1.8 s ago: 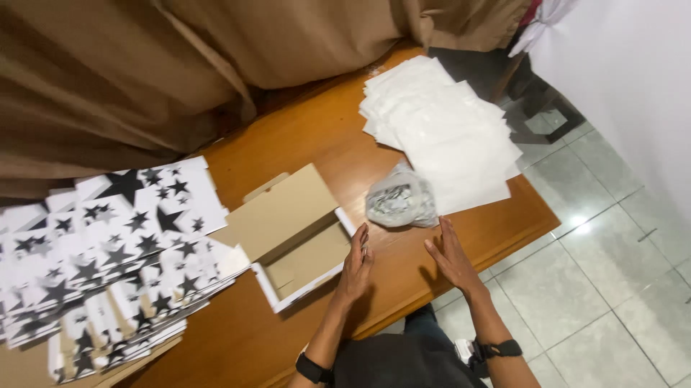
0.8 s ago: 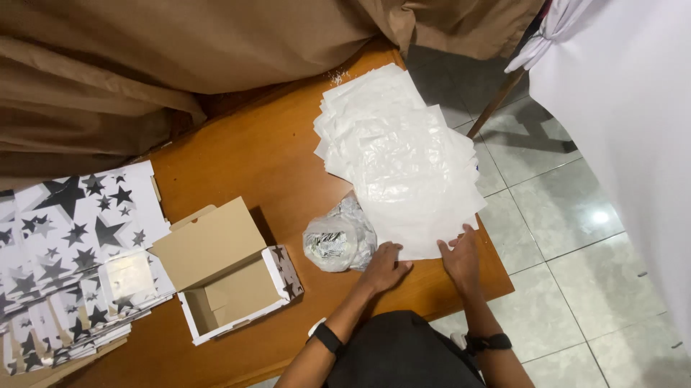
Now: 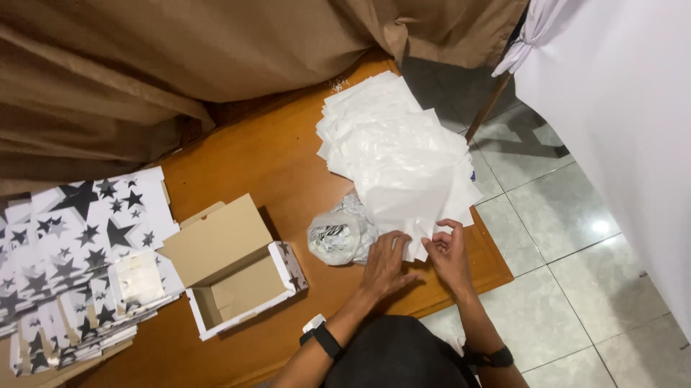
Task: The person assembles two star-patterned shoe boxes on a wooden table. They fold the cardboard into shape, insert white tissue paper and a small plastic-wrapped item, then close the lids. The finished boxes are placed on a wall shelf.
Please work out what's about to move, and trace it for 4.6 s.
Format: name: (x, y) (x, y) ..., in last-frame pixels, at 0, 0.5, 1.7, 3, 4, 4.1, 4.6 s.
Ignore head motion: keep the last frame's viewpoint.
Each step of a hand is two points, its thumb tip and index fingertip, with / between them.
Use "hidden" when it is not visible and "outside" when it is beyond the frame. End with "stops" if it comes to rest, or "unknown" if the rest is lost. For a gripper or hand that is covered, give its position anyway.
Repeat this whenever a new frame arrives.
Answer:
white tissue paper sheet: (412, 194) (399, 212) (254, 300) (250, 286) (282, 277) (286, 277) (289, 280)
left hand: (418, 275)/(408, 237) (337, 273)/(347, 263) (169, 333)/(173, 332) (187, 309)/(180, 299) (262, 299)/(247, 275) (267, 302)/(250, 275) (266, 307)/(250, 276)
right hand: (423, 240)/(438, 224) (402, 266)/(395, 246) (280, 255)/(290, 252) (263, 259)/(259, 242) (275, 294)/(271, 263) (283, 291)/(280, 256) (294, 299)/(285, 256)

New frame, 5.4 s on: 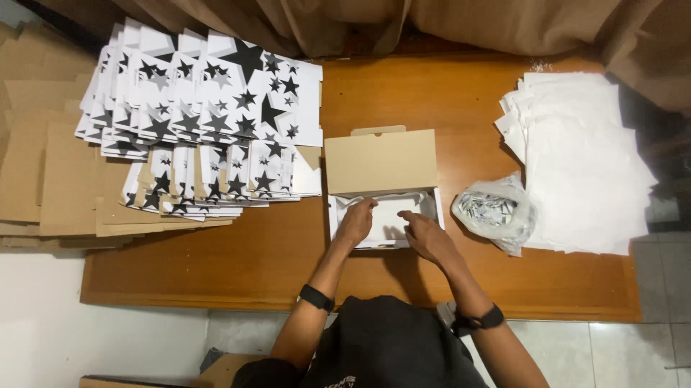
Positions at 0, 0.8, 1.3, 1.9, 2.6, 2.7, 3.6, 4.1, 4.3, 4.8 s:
star-patterned shoe box: (383, 205) (383, 205) (383, 205) (383, 205) (383, 205) (383, 205) (392, 208) (391, 214) (393, 218) (393, 221)
small plastic-wrapped packet: hidden hidden hidden hidden (451, 222) (431, 225) (374, 209) (374, 209) hidden hidden
left hand: (368, 211)/(374, 203) (428, 212)/(427, 205) (487, 218)/(487, 203) (508, 209)/(505, 207) (447, 217)/(445, 218) (425, 221)/(424, 221) (340, 186)/(327, 176) (316, 183)/(327, 184) (311, 191)/(331, 194) (364, 243)/(345, 220)
right hand: (408, 229)/(402, 214) (504, 240)/(500, 229) (517, 222)/(514, 213) (523, 218)/(522, 203) (463, 220)/(463, 216) (444, 225)/(443, 220) (431, 184)/(449, 172) (468, 176)/(445, 173) (481, 183)/(442, 193) (421, 241)/(437, 207)

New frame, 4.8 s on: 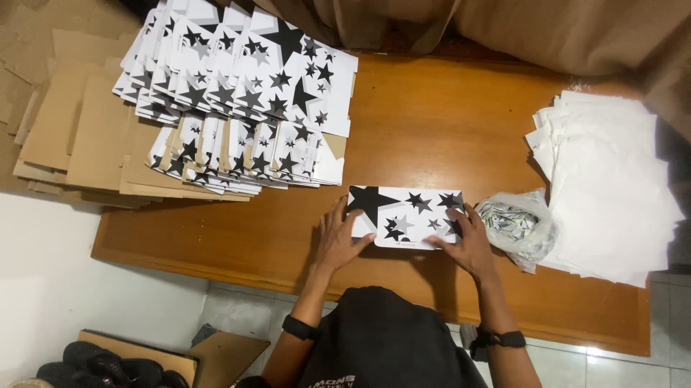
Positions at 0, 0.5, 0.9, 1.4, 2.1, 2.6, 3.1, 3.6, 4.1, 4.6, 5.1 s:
star-patterned shoe box: (405, 218) (405, 217) (405, 217) (405, 216) (407, 217) (405, 217) (407, 218) (408, 219) (406, 217) (389, 216) (397, 229)
left hand: (374, 235)/(358, 210) (389, 247)/(393, 231) (387, 248)/(393, 233) (390, 248)/(395, 234) (391, 246)/(396, 235) (388, 245)/(395, 235) (393, 249)/(397, 239) (400, 252)/(398, 241) (400, 252)/(397, 241) (439, 281)/(416, 255) (437, 283)/(392, 268)
right hand: (431, 241)/(451, 210) (418, 253)/(443, 217) (419, 253)/(443, 220) (422, 249)/(442, 220) (413, 258)/(407, 246) (415, 259)/(404, 246) (412, 258)/(405, 247) (420, 254)/(411, 244) (416, 248)/(414, 235) (448, 199)/(451, 184) (459, 248)/(446, 218)

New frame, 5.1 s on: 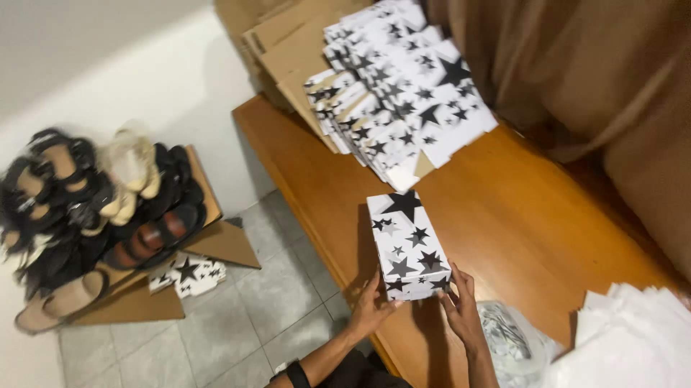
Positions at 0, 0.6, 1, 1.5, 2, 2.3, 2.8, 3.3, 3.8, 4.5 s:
star-patterned shoe box: (408, 246) (296, 276) (41, 338) outside outside outside hidden hidden hidden hidden
left hand: (399, 303)/(378, 265) (288, 345)/(265, 313) outside outside outside outside unknown
right hand: (439, 291)/(450, 262) (344, 322)/(344, 283) (148, 370)/(128, 331) outside outside outside outside unknown

